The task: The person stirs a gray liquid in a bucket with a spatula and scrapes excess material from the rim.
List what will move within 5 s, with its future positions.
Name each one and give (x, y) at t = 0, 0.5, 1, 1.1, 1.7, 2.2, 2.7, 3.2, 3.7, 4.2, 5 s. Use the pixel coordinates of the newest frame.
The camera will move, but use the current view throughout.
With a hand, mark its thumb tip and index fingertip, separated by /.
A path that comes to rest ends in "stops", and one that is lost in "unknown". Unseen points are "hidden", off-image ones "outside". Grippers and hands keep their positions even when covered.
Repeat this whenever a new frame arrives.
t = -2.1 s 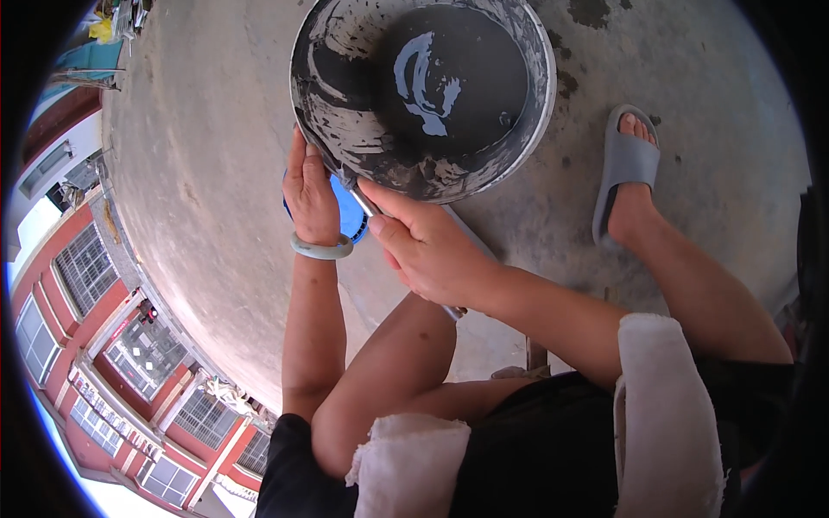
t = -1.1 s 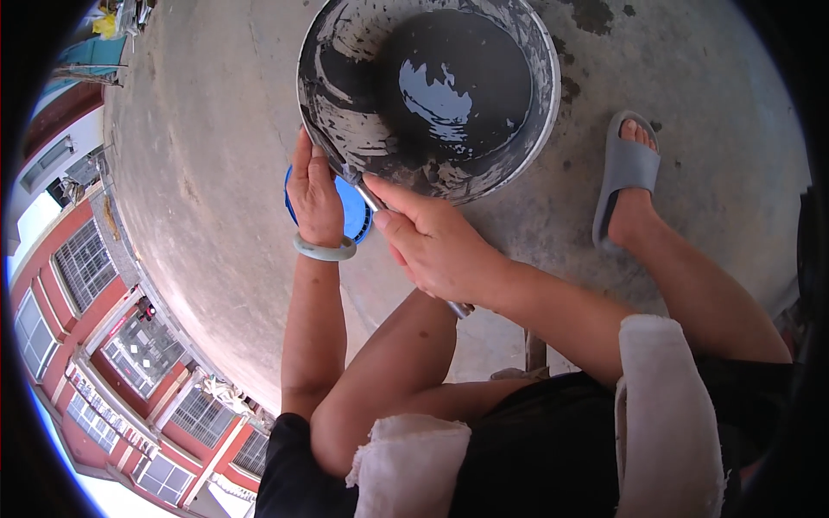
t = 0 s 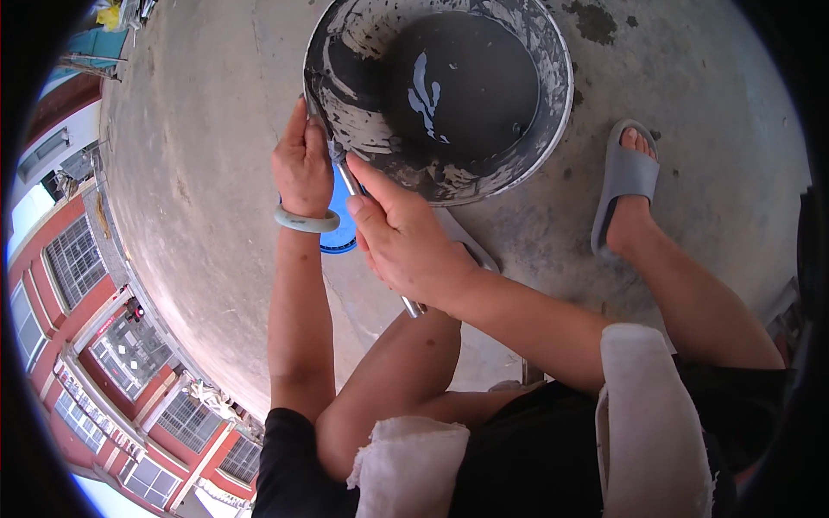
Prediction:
metal-handled spatula: (351, 184) (401, 227) (398, 232) (399, 233) (414, 236) (391, 221) (376, 214) (394, 226) (374, 210) (403, 186) (412, 234)
bucket of gray liquid: (438, 84) (456, 101) (456, 115) stops
left hand: (310, 118)/(308, 99) (348, 168)/(346, 141) (353, 185)/(345, 155) (352, 187)/(344, 157) (334, 171)/(327, 132) (339, 158)/(328, 127) (333, 157)/(332, 124) (334, 158)/(330, 122) (338, 157)/(336, 122) (341, 158)/(335, 123) (329, 163)/(329, 128)
right hand: (358, 204)/(353, 173) (411, 249)/(400, 209) (412, 255)/(400, 219) (414, 258)/(399, 222) (432, 258)/(413, 220) (401, 245)/(392, 209) (377, 235)/(374, 190) (399, 246)/(394, 210) (379, 228)/(371, 184) (413, 210)/(396, 177) (427, 257)/(409, 218)

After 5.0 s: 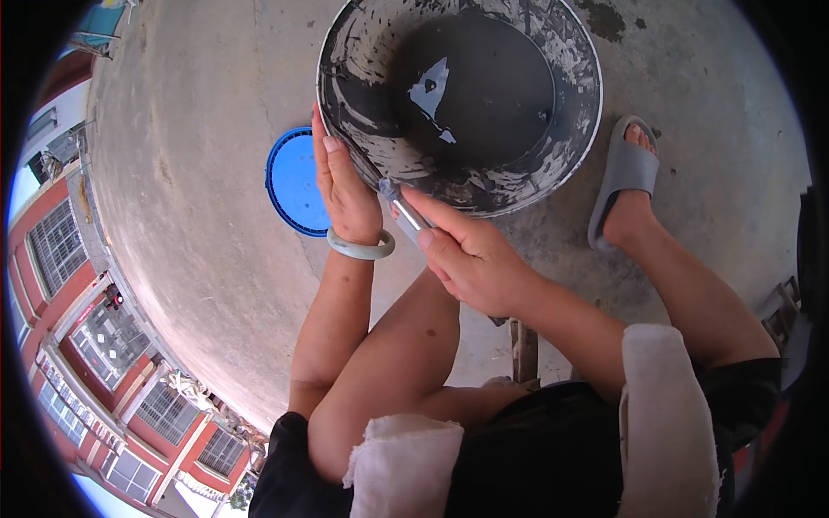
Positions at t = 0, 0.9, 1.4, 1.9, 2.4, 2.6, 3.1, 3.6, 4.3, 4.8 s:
metal-handled spatula: (409, 216) (390, 188) (398, 195) (398, 216) (380, 204) (369, 206) (392, 211) (381, 207) (374, 217) (367, 200)
right hand: (426, 241)/(406, 200) (400, 210)/(385, 172) (413, 227)/(396, 188) (421, 250)/(402, 206) (386, 231)/(378, 177) (377, 230)/(373, 176) (406, 233)/(386, 199) (389, 232)/(379, 191) (385, 237)/(375, 191) (374, 223)/(364, 185)

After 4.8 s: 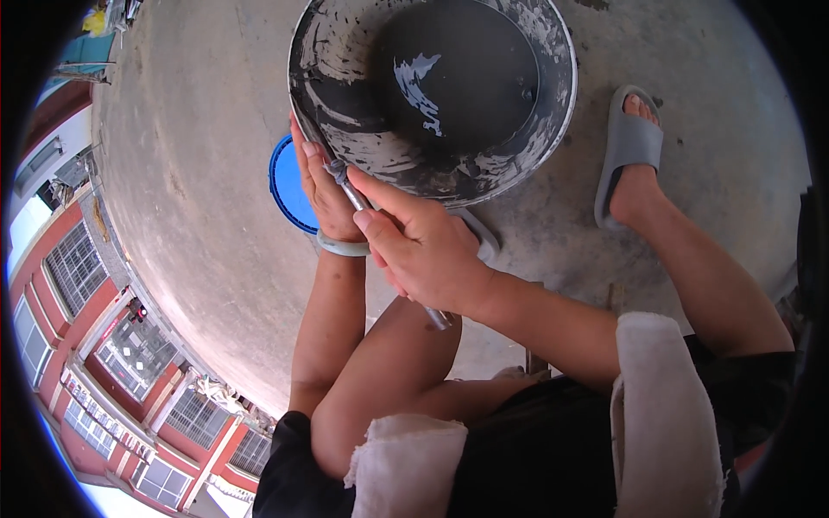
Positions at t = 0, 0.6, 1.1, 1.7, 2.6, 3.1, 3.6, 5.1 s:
metal-handled spatula: (355, 198) (366, 209) (348, 194) (361, 215) (373, 205) (379, 199) (370, 168) (352, 189)
left hand: (328, 168)/(297, 127) (305, 143)/(301, 109) (311, 145)/(301, 109) (330, 167)/(305, 127) (303, 145)/(299, 111) (305, 144)/(308, 106) (310, 144)/(307, 106) (334, 149)/(301, 118)
right hand: (362, 220)/(353, 183) (380, 230)/(366, 187) (355, 209)/(348, 162) (380, 233)/(362, 192) (380, 227)/(371, 187) (386, 228)/(380, 185) (375, 190)/(359, 167) (354, 202)/(344, 167)

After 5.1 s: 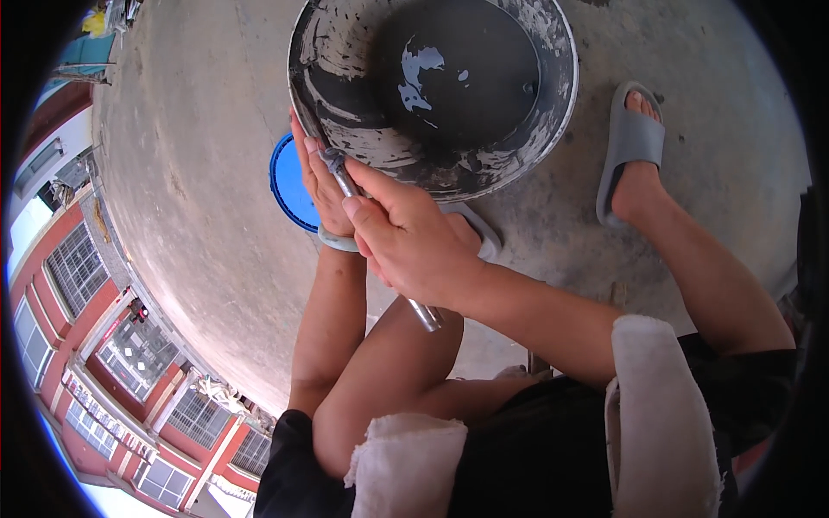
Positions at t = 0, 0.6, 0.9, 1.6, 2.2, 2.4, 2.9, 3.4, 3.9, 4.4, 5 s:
metal-handled spatula: (348, 186) (367, 199) (351, 190) (363, 191) (340, 191) (364, 208) (352, 209) (357, 195) (370, 195) (359, 195) (340, 180)
left hand: (330, 147)/(297, 117) (302, 143)/(300, 108) (316, 152)/(295, 116) (317, 146)/(299, 115) (306, 150)/(298, 118) (304, 154)/(296, 120) (306, 156)/(297, 119) (313, 149)/(297, 111) (312, 146)/(303, 111) (306, 147)/(306, 109) (319, 142)/(310, 103)
right hand: (351, 199)/(340, 165) (373, 218)/(367, 180) (352, 209)/(351, 160) (373, 200)/(347, 174) (350, 214)/(324, 187) (371, 220)/(349, 189) (364, 217)/(336, 189) (368, 206)/(340, 184) (376, 212)/(357, 178) (362, 219)/(349, 179) (335, 195)/(333, 150)

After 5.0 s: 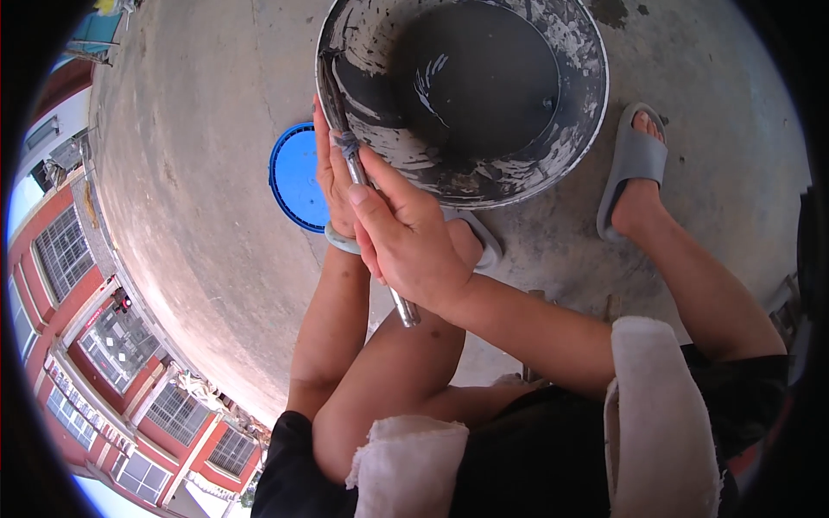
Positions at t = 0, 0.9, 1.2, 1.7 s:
metal-handled spatula: (358, 174) (380, 193) (374, 177) (414, 198)
right hand: (354, 189)/(352, 143) (379, 213)/(370, 171) (373, 201)/(365, 159) (423, 192)/(396, 184)

